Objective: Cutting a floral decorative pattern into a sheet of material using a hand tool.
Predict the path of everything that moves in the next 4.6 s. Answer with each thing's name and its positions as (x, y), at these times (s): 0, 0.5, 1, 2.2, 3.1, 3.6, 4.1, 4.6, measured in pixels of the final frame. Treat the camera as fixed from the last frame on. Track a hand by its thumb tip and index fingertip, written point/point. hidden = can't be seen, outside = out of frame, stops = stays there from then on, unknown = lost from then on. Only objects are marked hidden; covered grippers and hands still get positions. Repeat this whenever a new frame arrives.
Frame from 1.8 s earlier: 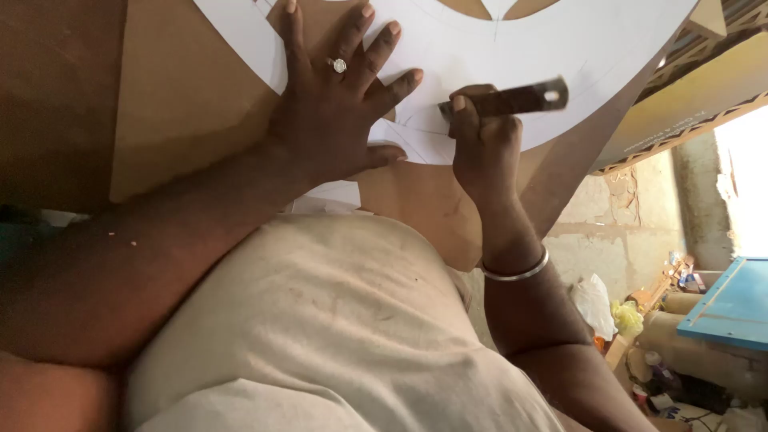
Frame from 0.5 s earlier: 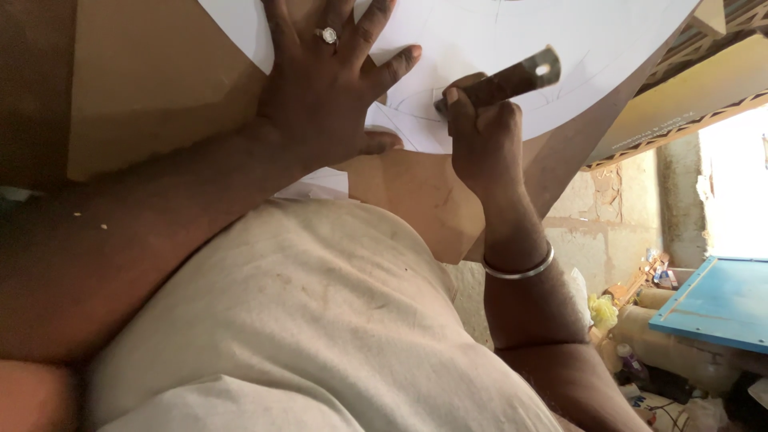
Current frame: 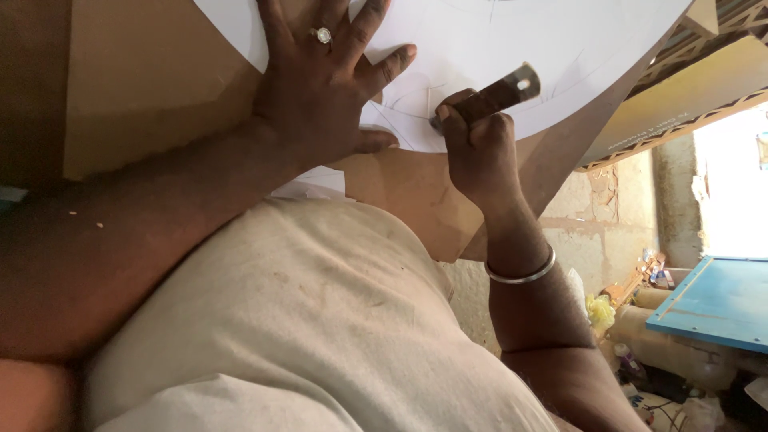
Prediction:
flat metal cutting knife: (486, 100) (498, 99) (484, 90) (506, 138) (520, 78) (612, 5) (533, 65) (532, 58)
round white floral stencil sheet: (456, 42) (456, 37) (455, 34) (464, 32) (441, 6) (297, 10) (271, 30) (272, 33)
left hand: (391, 141)/(407, 49) (388, 146)/(404, 52) (387, 147)/(404, 52) (392, 148)/(406, 53) (398, 142)/(417, 55) (402, 95)/(407, 50) (426, 68)/(426, 24) (420, 66)/(427, 21)
right hand: (445, 109)/(438, 120) (448, 93)/(434, 100) (439, 83)/(427, 91) (444, 131)/(436, 128) (540, 41)/outside outside (482, 48)/(475, 50) (479, 43)/(470, 52)

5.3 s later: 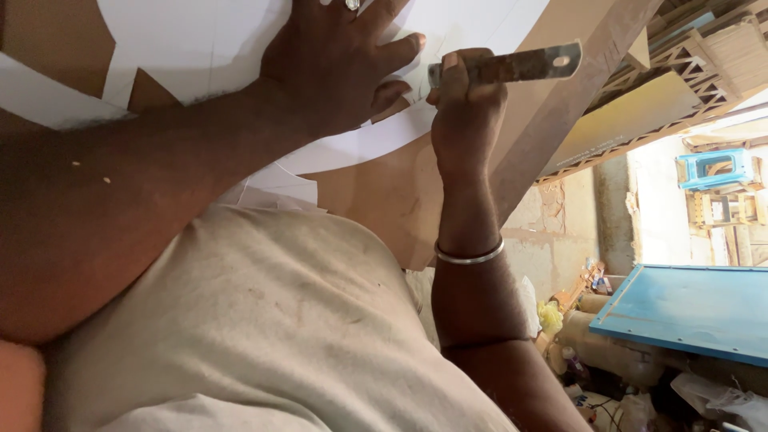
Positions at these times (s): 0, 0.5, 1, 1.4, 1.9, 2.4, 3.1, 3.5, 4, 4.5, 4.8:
flat metal cutting knife: (504, 67) (498, 61) (488, 63) (482, 71) (481, 73) (476, 74) (494, 78) (496, 73) (485, 64) (483, 92) (504, 122)
round white floral stencil sheet: (240, 42) (237, 43) (232, 40) (231, 40) (235, 37) (241, 32) (230, 22) (231, 26) (241, 29) (235, 16) (237, 22)
left hand: (401, 91)/(402, 45) (391, 89)/(397, 43) (394, 86)/(396, 38) (395, 85)/(396, 38) (396, 84)/(397, 36) (396, 84)/(402, 37) (398, 86)/(402, 30) (399, 86)/(402, 28) (400, 84)/(404, 36) (399, 85)/(406, 33) (401, 84)/(408, 30)
right hand: (453, 61)/(446, 67) (445, 61)/(438, 69) (436, 66)/(433, 75) (431, 72)/(429, 80) (432, 78)/(432, 84) (430, 88)/(429, 96) (445, 63)/(436, 68) (446, 61)/(440, 64) (434, 74)/(432, 83) (425, 96)/(423, 98) (469, 90)/(465, 86)

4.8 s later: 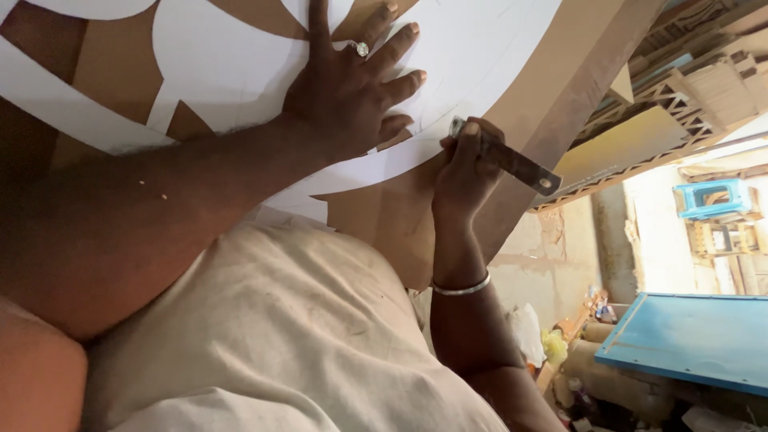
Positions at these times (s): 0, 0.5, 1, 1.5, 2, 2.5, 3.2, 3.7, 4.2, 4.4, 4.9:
flat metal cutting knife: (505, 156) (499, 143) (501, 141) (505, 132) (500, 135) (494, 137) (488, 135) (485, 137) (501, 138) (501, 138) (491, 135)
right hand: (472, 127)/(469, 123) (466, 121)/(456, 121) (467, 118)/(457, 118) (464, 113)/(453, 117) (459, 121)/(450, 119) (452, 124)/(441, 128) (444, 129)/(428, 141) (443, 127)/(425, 141) (466, 115)/(448, 122) (466, 113)/(450, 117) (447, 123)/(428, 141)

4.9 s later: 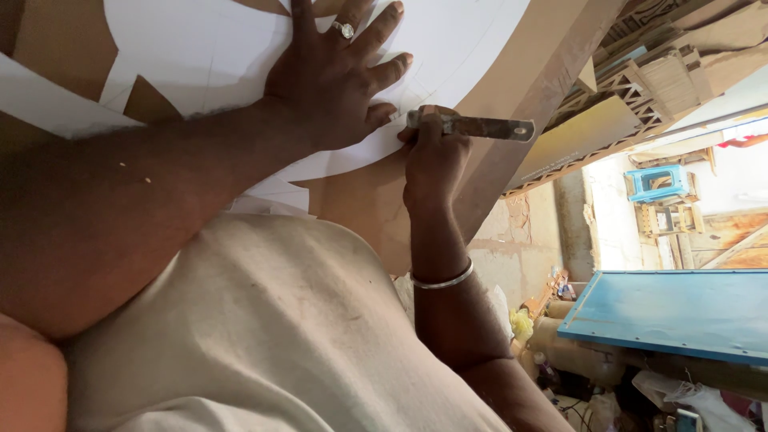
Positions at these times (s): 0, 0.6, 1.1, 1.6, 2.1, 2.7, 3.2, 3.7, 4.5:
flat metal cutting knife: (472, 126) (467, 128) (462, 129) (489, 141) (453, 150) (421, 161) (413, 161) (416, 158) (419, 156)
round white floral stencil sheet: (242, 58) (246, 55) (248, 53) outside outside outside outside outside outside
small white paper cutout: hidden (413, 98) (413, 98) (407, 100) (400, 101) (373, 104) (372, 103) (379, 102) hidden
left hand: (391, 112)/(401, 56) (396, 108)/(405, 48) (395, 107)/(404, 51) (417, 119)/(432, 76) (387, 113)/(405, 88) (363, 112)/(371, 101) (359, 112)/(368, 99) (372, 109)/(372, 98) (343, 142)/(341, 131)
right hand: (427, 114)/(408, 133) (423, 113)/(405, 129) (422, 113)/(407, 119) (432, 143)/(437, 141) (414, 124)/(409, 124) (388, 129)/(380, 130) (383, 131)/(383, 130) (383, 128)/(379, 127) (387, 125)/(387, 122)

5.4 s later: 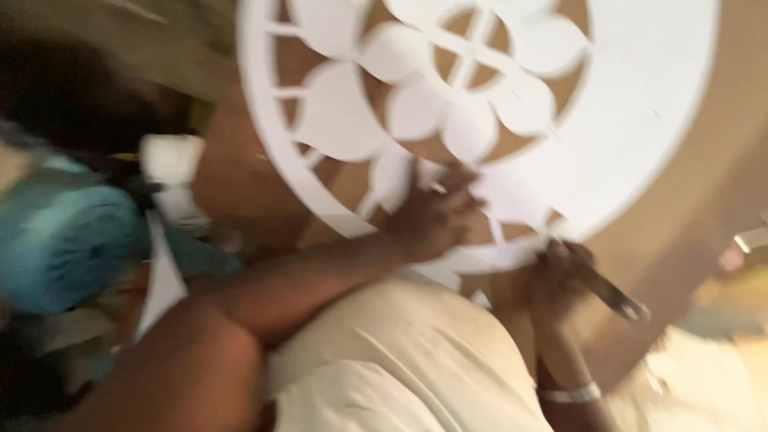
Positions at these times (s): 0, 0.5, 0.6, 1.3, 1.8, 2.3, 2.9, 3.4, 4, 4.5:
flat metal cutting knife: (598, 283) (620, 297) (599, 281) (529, 328) (518, 335) stops
round white floral stencil sheet: (474, 60) (465, 131) (468, 133) (527, 177) (527, 185) (529, 184) stops
left hand: (466, 235)/(479, 203) (472, 244)/(488, 207) (475, 248)/(489, 210) (498, 210)/(511, 170) (511, 247)/(508, 167) (502, 251)/(517, 184) (507, 244)/(518, 184) (502, 242)/(524, 187) (485, 232)/(524, 195) (505, 240)/(527, 193)
right hand: (559, 249)/(562, 247) (612, 264)/(627, 246) (605, 266)/(611, 239) (532, 283)/(535, 268) (518, 287)/(522, 273) stops

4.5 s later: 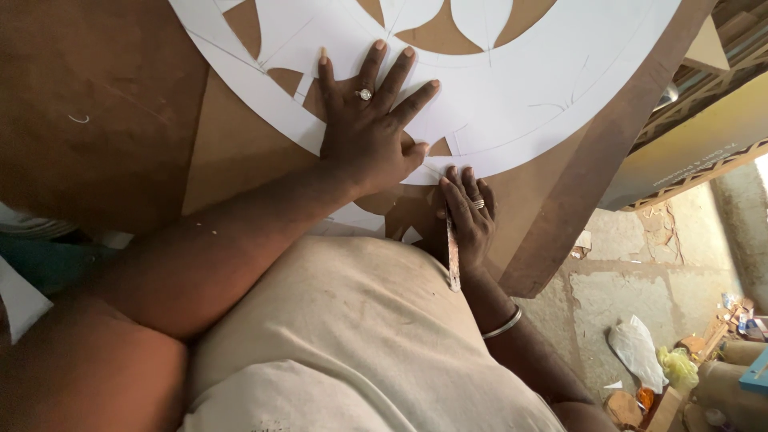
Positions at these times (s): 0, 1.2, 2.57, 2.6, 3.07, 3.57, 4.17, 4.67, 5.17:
round white floral stencil sheet: (438, 70) (458, 11) outside outside (417, 40) (382, 85) (345, 85) (357, 68) (421, 87)
curved triangular white paper piece: (19, 302) (19, 302) (19, 302) (19, 302) (19, 302) (19, 302) (23, 323) (37, 349) outside
left hand: (423, 148)/(435, 87) (390, 181)/(403, 128) (295, 175)/(280, 128) (284, 168)/(265, 121) (60, 134)/outside outside (84, 340)/(38, 301) (65, 330)/(19, 304) outside
right hand: (444, 198)/(445, 180) (447, 199)/(448, 177) (440, 195)/(441, 178) (440, 195)/(440, 177) (438, 196)/(439, 178) (439, 196)/(439, 180) (427, 208)/(434, 183) (431, 206)/(435, 187) (435, 201)/(435, 186)

